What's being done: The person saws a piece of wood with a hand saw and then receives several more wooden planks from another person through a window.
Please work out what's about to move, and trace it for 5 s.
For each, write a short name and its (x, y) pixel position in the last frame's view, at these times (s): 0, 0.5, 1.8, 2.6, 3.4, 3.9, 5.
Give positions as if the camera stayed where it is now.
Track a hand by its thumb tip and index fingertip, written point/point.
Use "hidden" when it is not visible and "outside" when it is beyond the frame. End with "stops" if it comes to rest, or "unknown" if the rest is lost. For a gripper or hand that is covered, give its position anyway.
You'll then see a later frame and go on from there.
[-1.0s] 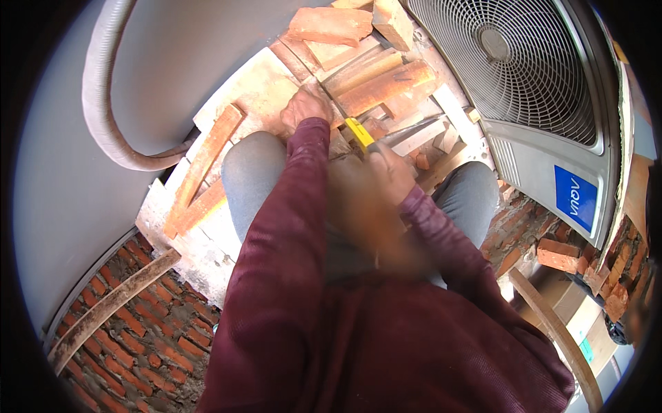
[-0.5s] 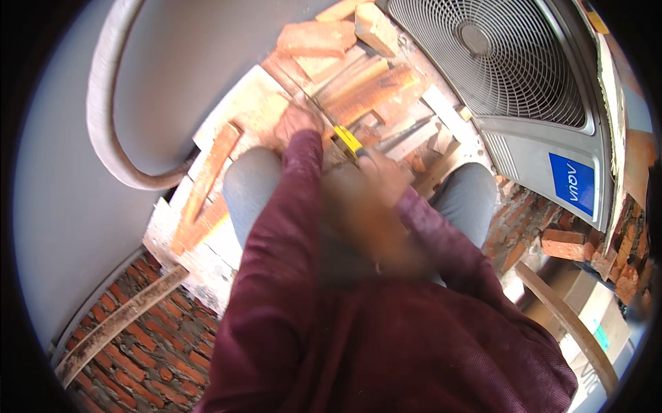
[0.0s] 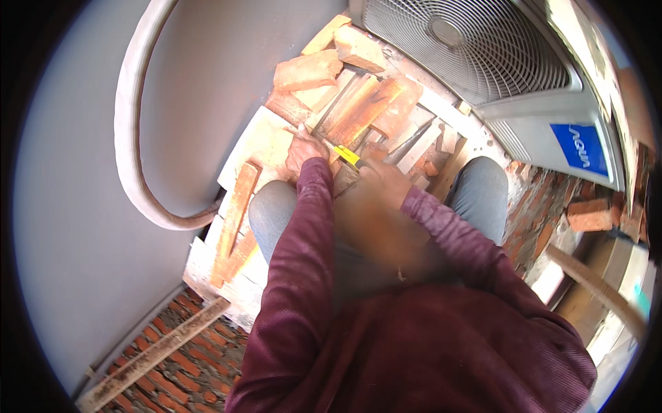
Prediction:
hand saw with yellow and black handle: (334, 148) (335, 151) (379, 205) (342, 166) (612, 70) hidden hidden
left hand: (302, 126)/(301, 138) (302, 130)/(299, 144) (286, 133)/(283, 146) (297, 141)/(292, 154) (326, 141)/(314, 130) (155, 204)/(142, 201) unknown
right hand: (367, 171)/(371, 170) (366, 178)/(369, 178) (419, 239)/(415, 232) (368, 197)/(364, 184) (605, 171)/(619, 158) unknown

